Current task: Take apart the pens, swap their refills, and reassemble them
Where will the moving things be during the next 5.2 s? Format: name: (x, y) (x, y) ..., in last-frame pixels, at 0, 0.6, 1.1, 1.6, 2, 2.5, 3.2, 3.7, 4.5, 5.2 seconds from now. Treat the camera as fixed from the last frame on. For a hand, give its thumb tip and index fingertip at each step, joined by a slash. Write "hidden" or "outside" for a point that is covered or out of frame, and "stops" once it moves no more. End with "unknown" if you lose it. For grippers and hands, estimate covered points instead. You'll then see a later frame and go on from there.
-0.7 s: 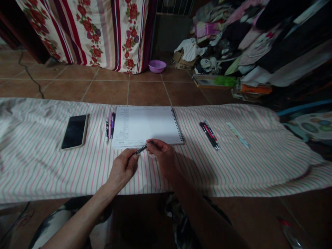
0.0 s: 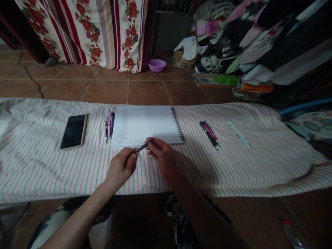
black pen barrel: (143, 147) (143, 146) (145, 146) (146, 147) (146, 148) (144, 147) (145, 147) (144, 144) (140, 144) (135, 148)
left hand: (135, 155)/(138, 151) (136, 155)/(137, 149) (138, 154)/(138, 148) (140, 155)/(140, 149) (139, 155)/(140, 150) (138, 154)/(138, 147) (133, 153)/(138, 148) (130, 149)/(133, 143) (129, 146)/(129, 140) (128, 144)/(128, 142)
right hand: (148, 143)/(147, 139) (148, 142)/(147, 142) (149, 141)/(148, 146) (149, 142)/(150, 151) (148, 143)/(148, 150) (150, 142)/(148, 147) (150, 143)/(149, 142) (152, 143)/(152, 141) (148, 145)/(148, 144) (141, 154)/(141, 160)

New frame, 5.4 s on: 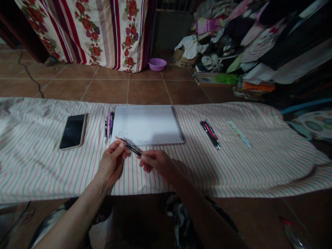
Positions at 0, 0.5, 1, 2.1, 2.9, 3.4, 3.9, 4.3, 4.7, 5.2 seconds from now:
black pen barrel: (134, 149) (133, 150) (132, 152) (128, 155) (129, 154) (128, 155) (128, 156) (127, 157) (128, 157) (130, 167)
orange-pink pen tip with refill: (121, 140) (116, 138) (118, 140) (115, 137) (117, 138) (117, 138) (119, 138) (120, 138) (122, 138) (139, 142)
left hand: (127, 143)/(126, 144) (122, 141)/(121, 140) (119, 143)/(120, 141) (117, 142)/(120, 137) (119, 142)/(121, 138) (119, 143)/(121, 139) (121, 143)/(122, 138) (121, 144)/(124, 139) (124, 146)/(126, 139) (137, 153)/(135, 150)
right hand: (140, 156)/(141, 165) (142, 156)/(136, 156) (142, 160)/(131, 153) (136, 160)/(128, 159) (135, 162)/(130, 160) (134, 170)/(129, 156) (131, 170)/(128, 156) (132, 169)/(128, 156) (132, 168)/(128, 157) (144, 145)/(141, 149)

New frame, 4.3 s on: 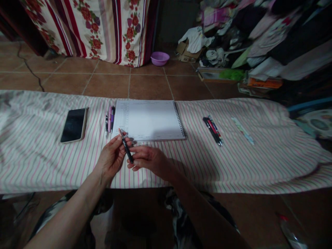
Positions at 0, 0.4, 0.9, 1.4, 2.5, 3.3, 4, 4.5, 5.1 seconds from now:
black pen barrel: (128, 151) (129, 152) (131, 162) (143, 152) stops
orange-pink pen tip with refill: (121, 133) (123, 133) (140, 136) (149, 144) stops
left hand: (122, 138)/(125, 134) (125, 141)/(127, 134) (138, 147)/(137, 145) (146, 157)/(142, 154) (142, 153)/(143, 158) (142, 153)/(143, 160) (142, 153)/(142, 161) (143, 153)/(143, 157) (142, 154)/(143, 158)
right hand: (133, 163)/(129, 151) (133, 162)/(129, 152) (146, 140)/(142, 144) (148, 139)/(147, 145) (149, 139)/(145, 139) (150, 139)/(147, 138) (148, 142)/(146, 142) (146, 141)/(147, 141) (148, 139)/(148, 135)

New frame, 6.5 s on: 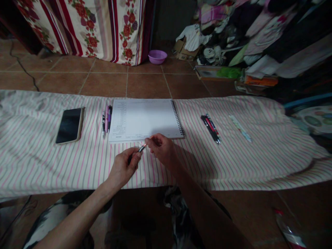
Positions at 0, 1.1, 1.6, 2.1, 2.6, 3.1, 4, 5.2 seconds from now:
orange-pink pen tip with refill: (148, 143) (148, 143) (148, 144) (148, 143) (149, 143) (151, 141) (153, 138) (155, 137)
right hand: (146, 139)/(148, 143) (147, 139)/(147, 141) (147, 140)/(148, 135) (148, 140)/(148, 138) (148, 138)/(150, 141) (151, 136)/(152, 134) (156, 132)/(156, 131) (158, 132)/(156, 130)

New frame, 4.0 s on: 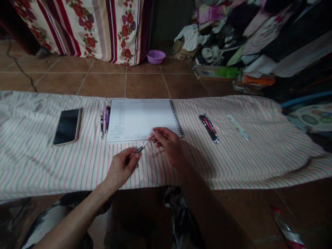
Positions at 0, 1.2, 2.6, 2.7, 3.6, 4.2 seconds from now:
black pen barrel: (136, 153) (136, 153) (138, 149) (139, 147) (139, 148) (135, 149)
left hand: (140, 155)/(140, 154) (140, 155)/(140, 154) (138, 151)/(139, 149) (132, 147)/(137, 149) (131, 151)/(133, 148) (134, 153)/(134, 150)
right hand: (154, 132)/(154, 131) (156, 132)/(154, 130) (145, 140)/(146, 145) (149, 137)/(150, 142) (150, 138)/(151, 144) (153, 142)/(151, 140)

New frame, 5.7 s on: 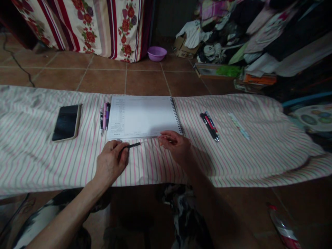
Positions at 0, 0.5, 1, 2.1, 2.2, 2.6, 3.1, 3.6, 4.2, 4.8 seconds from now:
black pen barrel: (131, 146) (131, 146) (131, 146) (131, 146) (132, 146) (132, 146) (131, 147) (132, 149) (126, 147) (124, 143)
orange-pink pen tip with refill: (165, 138) (165, 138) (167, 141) (170, 144) (170, 144) (170, 143) (175, 143) stops
left hand: (126, 149)/(128, 144) (127, 150)/(128, 144) (127, 150)/(127, 144) (128, 151)/(128, 144) (129, 151)/(128, 144) (129, 149)/(130, 144) (127, 151)/(129, 146) (129, 154)/(131, 147) (124, 148)/(123, 144) (122, 143)/(121, 140)
right hand: (159, 139)/(159, 134) (168, 131)/(166, 134) (167, 135)/(163, 135) (170, 143)/(172, 143) (172, 143)/(172, 143) (168, 139)/(167, 139) (148, 146)/(144, 140) (145, 147)/(141, 146) (145, 149)/(141, 149) (143, 149)/(140, 149)

